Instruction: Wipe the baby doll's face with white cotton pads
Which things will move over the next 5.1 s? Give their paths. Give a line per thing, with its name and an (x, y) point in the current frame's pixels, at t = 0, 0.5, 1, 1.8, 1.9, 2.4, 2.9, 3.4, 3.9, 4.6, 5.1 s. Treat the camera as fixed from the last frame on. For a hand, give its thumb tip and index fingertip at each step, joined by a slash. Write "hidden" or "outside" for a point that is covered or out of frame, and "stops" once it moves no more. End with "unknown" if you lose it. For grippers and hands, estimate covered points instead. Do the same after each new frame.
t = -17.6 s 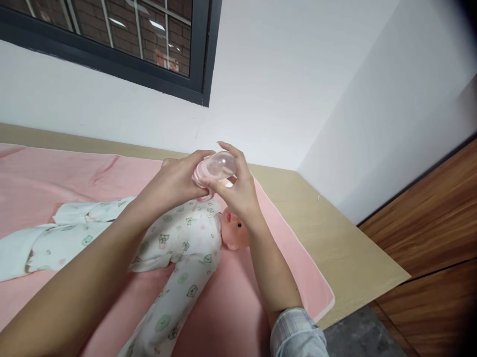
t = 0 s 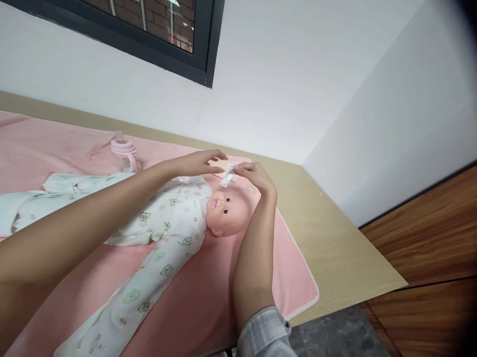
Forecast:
white cotton pad: (227, 176) (206, 179) (205, 189) (203, 202) (204, 202) (204, 198) (204, 195) (205, 194) (205, 194) (206, 202) (207, 200)
left hand: (224, 171)/(226, 162) (214, 180)/(214, 173) unknown
right hand: (232, 167)/(230, 173) (220, 164)/(217, 172) (238, 170)/(231, 171) (231, 182)/(229, 180) stops

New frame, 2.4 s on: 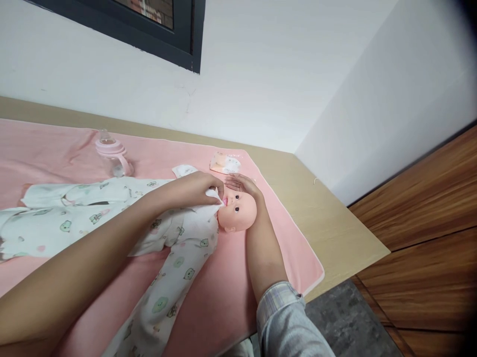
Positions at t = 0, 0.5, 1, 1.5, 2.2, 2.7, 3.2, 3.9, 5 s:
left hand: (219, 201)/(220, 202) (217, 197)/(219, 198) (221, 194)/(222, 196) (222, 191)/(224, 192) (226, 197)/(228, 201) (226, 196)/(228, 199) (224, 193)/(225, 196) (222, 203)/(223, 206) (221, 193)/(223, 196)

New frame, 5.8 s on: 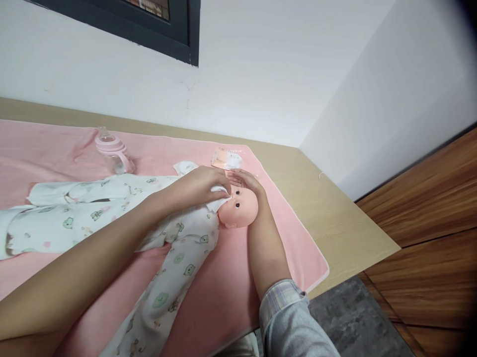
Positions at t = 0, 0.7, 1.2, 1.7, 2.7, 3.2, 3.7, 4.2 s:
white cotton pad: (218, 197) (218, 192) (211, 195) (215, 196) (214, 189) (216, 189) (218, 192) (202, 173)
left hand: (226, 193)/(228, 197) (227, 190)/(228, 193) (221, 194)/(224, 197) (223, 198)/(226, 201) (221, 189)/(222, 192) (225, 187)/(226, 190) (228, 191)/(228, 193) (215, 171)/(214, 159)
right hand: (232, 172)/(233, 172) (234, 172)/(233, 172) (233, 172)/(232, 172) (233, 171)/(233, 171) (234, 172)/(233, 172) (234, 171)/(233, 172) (234, 171)/(233, 171) (245, 152)/(239, 155)

